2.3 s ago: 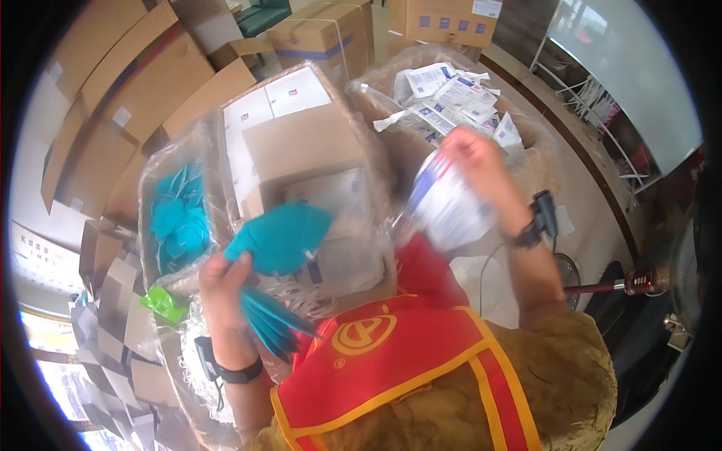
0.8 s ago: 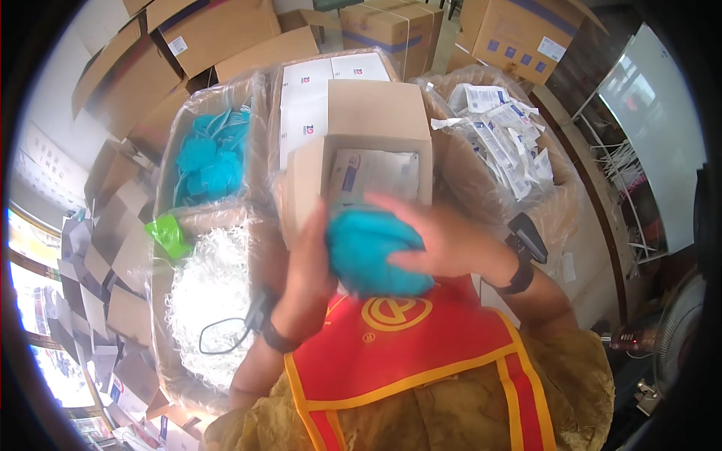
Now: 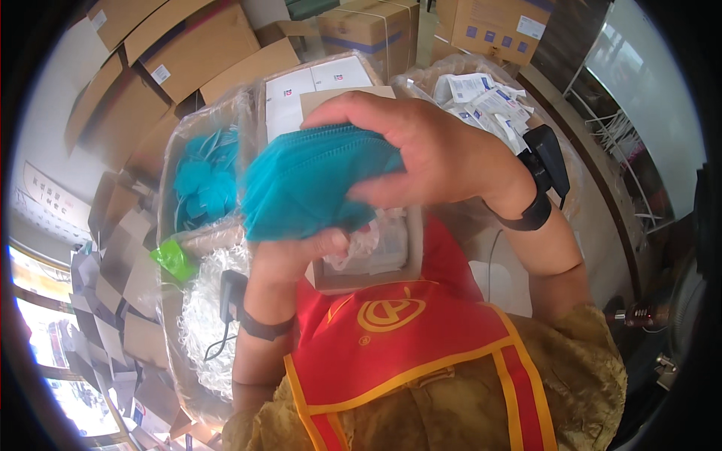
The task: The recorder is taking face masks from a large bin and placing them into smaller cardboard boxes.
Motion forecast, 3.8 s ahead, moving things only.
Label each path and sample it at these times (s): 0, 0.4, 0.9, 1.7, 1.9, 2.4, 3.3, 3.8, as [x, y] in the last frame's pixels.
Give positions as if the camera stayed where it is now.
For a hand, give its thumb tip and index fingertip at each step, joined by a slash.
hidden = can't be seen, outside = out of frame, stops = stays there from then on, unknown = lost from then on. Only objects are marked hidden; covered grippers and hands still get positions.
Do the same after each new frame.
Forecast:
stack of teal face masks: [316, 183] [331, 152] [235, 159] [357, 298] [364, 289] [365, 287] [383, 290] [353, 313]
left hand: [344, 231]/[341, 170] [338, 196]/[335, 163] [219, 189]/[236, 164] [333, 287]/[345, 250] [317, 293]/[351, 262] [317, 301]/[344, 272] [336, 292]/[364, 270] [319, 312]/[321, 272]
right hand: [361, 192]/[318, 132] [368, 232]/[340, 161] [401, 190]/[385, 172] [382, 237]/[374, 227] [369, 244]/[366, 231] [393, 251]/[393, 239] [401, 236]/[398, 231] [447, 284]/[465, 268]

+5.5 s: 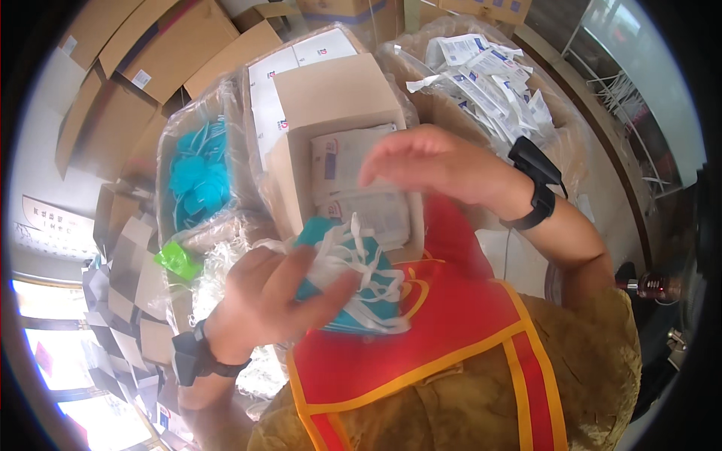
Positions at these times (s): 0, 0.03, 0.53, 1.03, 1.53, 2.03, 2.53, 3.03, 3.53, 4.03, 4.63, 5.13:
stack of teal face masks: [352, 282] [353, 280] [340, 271] [350, 273] [355, 277] [359, 277] [364, 279] [368, 279] [371, 278] [370, 276] [369, 274] [314, 289]
left hand: [307, 287]/[347, 275] [309, 287]/[351, 277] [300, 282]/[333, 262] [312, 284]/[345, 267] [316, 286]/[351, 274] [319, 283]/[350, 271] [324, 285]/[355, 268] [326, 288]/[361, 270] [332, 286]/[366, 268] [327, 284]/[361, 262] [320, 270]/[346, 228] [281, 295]/[279, 271]
right hand: [377, 162]/[375, 185] [368, 168]/[363, 184] [367, 217]/[370, 214] [380, 281]/[377, 251] [367, 223]/[349, 208] [360, 236]/[361, 234] [371, 271]/[368, 260] [365, 265]/[370, 262] [375, 251]/[379, 251] [369, 227]/[382, 233] [390, 229]/[407, 248] [518, 283]/[522, 273]

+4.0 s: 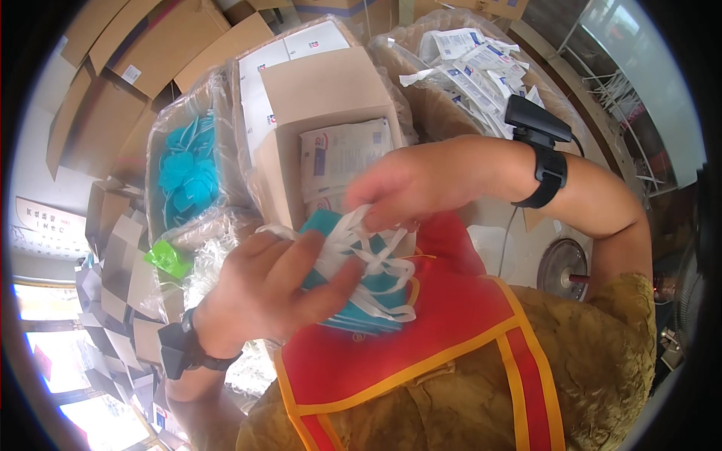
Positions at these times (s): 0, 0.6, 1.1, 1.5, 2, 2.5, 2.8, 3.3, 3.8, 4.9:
stack of teal face masks: [359, 280] [358, 279] [301, 296] [235, 261] [295, 270] [322, 280] [325, 276] [340, 278] [346, 279] [147, 235]
left hand: [315, 287]/[350, 266] [307, 274]/[334, 231] [269, 298]/[266, 275] [211, 270]/[200, 251] [257, 272]/[264, 256] [292, 284]/[301, 279] [291, 278]/[304, 276] [310, 288]/[332, 277] [313, 287]/[336, 270] [142, 248]/[132, 234]
right hand: [358, 230]/[372, 236] [380, 233]/[398, 252] [513, 291]/[518, 279] [542, 240]/[550, 245] [480, 165]/[470, 196] [351, 255]/[346, 250] [368, 234]/[370, 224] [353, 226]/[354, 224] [371, 271]/[380, 265] [547, 219]/[545, 239]

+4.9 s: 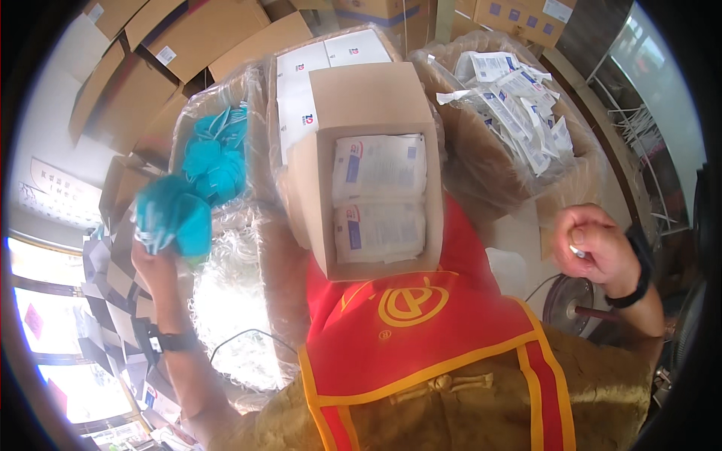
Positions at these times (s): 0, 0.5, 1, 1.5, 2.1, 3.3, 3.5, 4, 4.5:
stack of teal face masks: [173, 216] [195, 220] [187, 153] [189, 168] [203, 182] [367, 318] [329, 311] [222, 236] [208, 175]
left hand: [165, 228]/[157, 214] [220, 168]/[246, 129] [186, 161]/[232, 122] [191, 179]/[235, 132] [204, 189]/[270, 128] [324, 310]/[333, 267] [299, 299]/[299, 265] [211, 261]/[195, 235] [199, 200]/[199, 163]
right hand: [567, 245]/[563, 264] [395, 147]/[385, 186] [363, 211]/[360, 266] [383, 252]/[366, 287] [365, 305]/[355, 318] [440, 269]/[457, 279] [502, 301]/[513, 297] [573, 264]/[581, 268] [455, 177]/[448, 208]

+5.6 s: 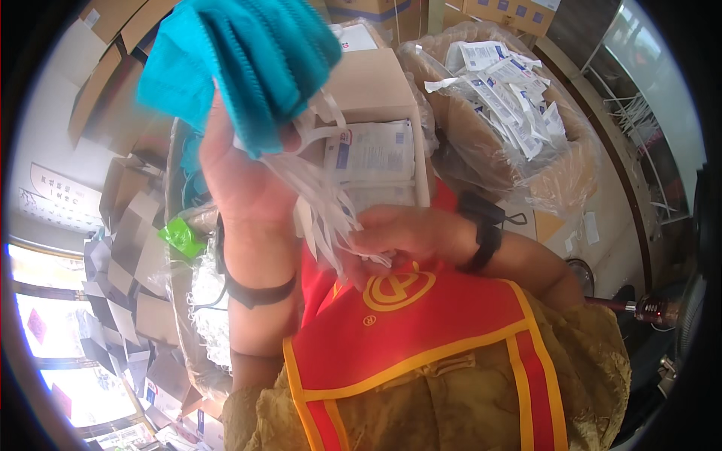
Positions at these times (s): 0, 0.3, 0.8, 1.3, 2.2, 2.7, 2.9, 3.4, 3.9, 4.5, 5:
stack of teal face masks: [243, 65] [283, 68] [217, 68] [345, 262] [362, 278] [367, 271] [341, 265] [312, 299] [295, 279] [358, 343] [342, 337]
left hand: [219, 86]/[255, 63] [235, 82]/[273, 62] [199, 94]/[229, 68] [308, 241]/[314, 191] [318, 269]/[319, 242] [320, 257]/[332, 233] [313, 274]/[307, 232] [301, 316]/[291, 285] [322, 221]/[335, 196] [315, 319]/[332, 277] [293, 360]/[312, 336]
right hand: [347, 234]/[340, 274] [336, 246]/[339, 292] [352, 259]/[358, 296] [402, 197]/[413, 219] [433, 256]/[447, 278] [379, 254]/[402, 277] [403, 262]/[426, 264] [531, 289]/[552, 266] [358, 208]/[370, 217] [419, 329]/[441, 307] [490, 344]/[509, 317]

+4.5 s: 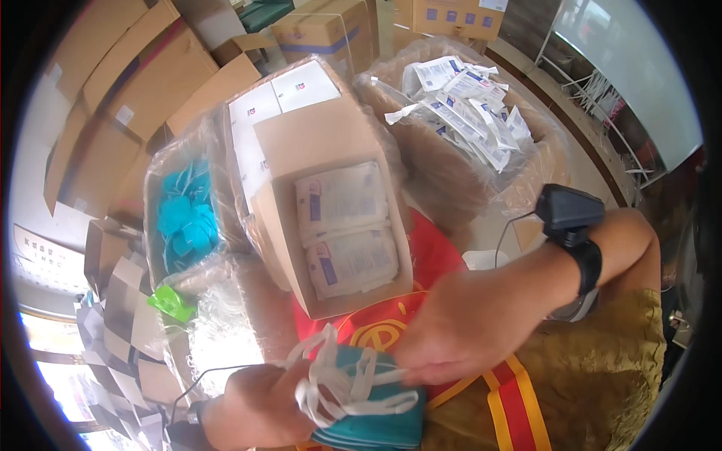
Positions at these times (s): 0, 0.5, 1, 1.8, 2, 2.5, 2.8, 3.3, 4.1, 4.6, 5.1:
stack of teal face masks: [367, 400] [351, 399] [322, 402] [349, 358] [346, 347] [349, 341] [313, 348] [287, 330] [331, 342] [339, 339] [168, 279]
left hand: [321, 382]/[329, 343] [310, 421]/[322, 400] [302, 401]/[297, 370] [311, 345]/[305, 314] [314, 340]/[306, 309] [306, 333]/[303, 301] [267, 339]/[260, 309] [237, 319]/[226, 302] [289, 324]/[291, 316] [294, 326]/[302, 312] [155, 290]/[140, 272]
right hand: [419, 382]/[436, 357] [487, 382]/[502, 353] [509, 374]/[522, 352] [366, 339]/[394, 347] [370, 322]/[397, 335] [358, 324]/[387, 328] [445, 338]/[459, 342] [418, 239]/[422, 258] [365, 278]/[364, 265] [364, 322]/[362, 301] [503, 271]/[507, 274]

